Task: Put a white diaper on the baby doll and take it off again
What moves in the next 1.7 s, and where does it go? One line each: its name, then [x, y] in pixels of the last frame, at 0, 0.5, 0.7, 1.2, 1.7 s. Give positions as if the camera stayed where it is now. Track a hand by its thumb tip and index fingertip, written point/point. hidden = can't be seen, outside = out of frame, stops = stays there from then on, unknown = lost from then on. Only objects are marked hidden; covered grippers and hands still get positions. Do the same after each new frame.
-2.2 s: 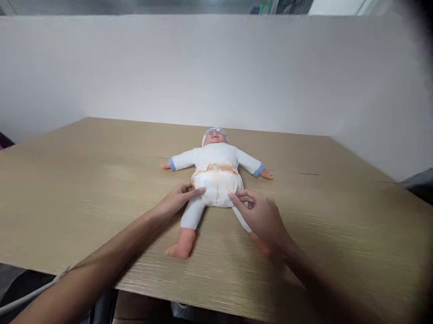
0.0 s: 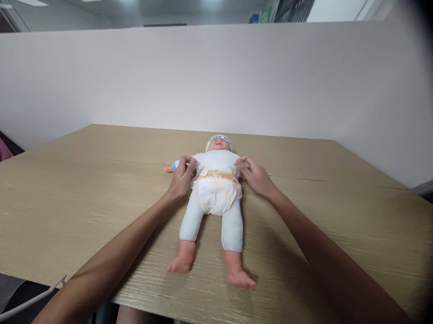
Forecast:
baby doll in white outfit: [216, 173] [217, 174] [216, 173] outside outside
white diaper with orange print: [216, 193] [216, 193] [216, 195] outside outside
left hand: [196, 158]/[195, 164] [194, 170]/[185, 166] [197, 172]/[191, 173] outside outside
right hand: [236, 160]/[236, 167] [240, 171]/[242, 171] [237, 169]/[239, 169] outside/[288, 274] outside

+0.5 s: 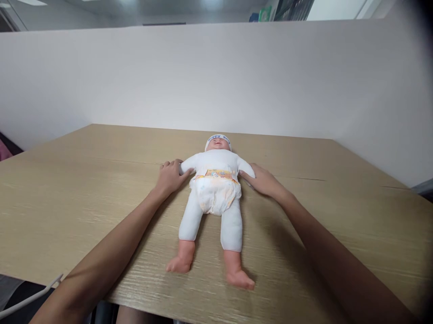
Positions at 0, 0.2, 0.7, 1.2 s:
baby doll in white outfit: [216, 173] [215, 172] outside outside
white diaper with orange print: [216, 193] [215, 194] outside outside
left hand: [193, 169]/[185, 165] [197, 171]/[190, 172] outside outside
right hand: [239, 170]/[241, 170] [236, 168]/[239, 168] outside/[287, 274] outside

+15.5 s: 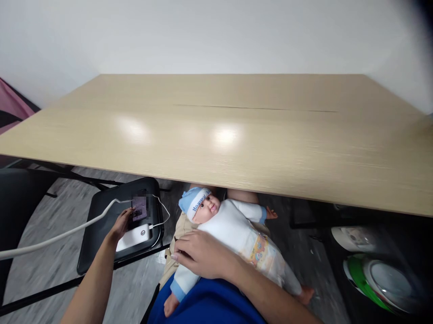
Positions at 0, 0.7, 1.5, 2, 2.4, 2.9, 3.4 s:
right hand: [171, 257]/[177, 260] [171, 257]/[177, 259] [172, 256]/[179, 259] [171, 257]/[178, 259] [171, 256]/[178, 259] [172, 256]/[178, 259] [239, 263]/[232, 262]

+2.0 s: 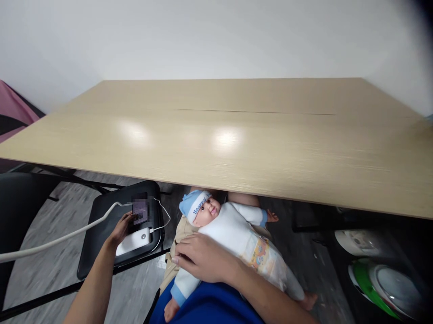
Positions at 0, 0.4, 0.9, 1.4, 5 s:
baby doll in white outfit: [237, 237] [237, 237] [237, 237] [237, 237] [226, 247]
white diaper with orange print: [268, 259] [268, 259] [268, 259] [268, 259] [265, 217]
right hand: [172, 260]/[179, 263] [172, 260]/[179, 263] [172, 260]/[178, 262] [240, 267]/[232, 265] [264, 231]/[275, 227]

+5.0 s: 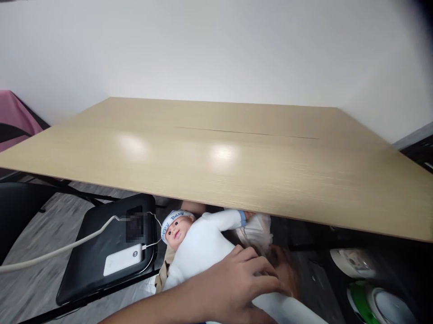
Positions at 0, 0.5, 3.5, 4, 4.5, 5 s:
baby doll in white outfit: [216, 263] [216, 263] [215, 266] [214, 267] [213, 266] [218, 272]
white diaper with orange print: [257, 234] [257, 235] [252, 233] [254, 231] [256, 228] [248, 220]
left hand: outside/[287, 292] outside/[288, 297] outside/[292, 306] outside/[292, 308] outside/[293, 310] outside
right hand: [256, 248]/[267, 245] [264, 242]/[273, 237] [249, 237]/[242, 228] unknown

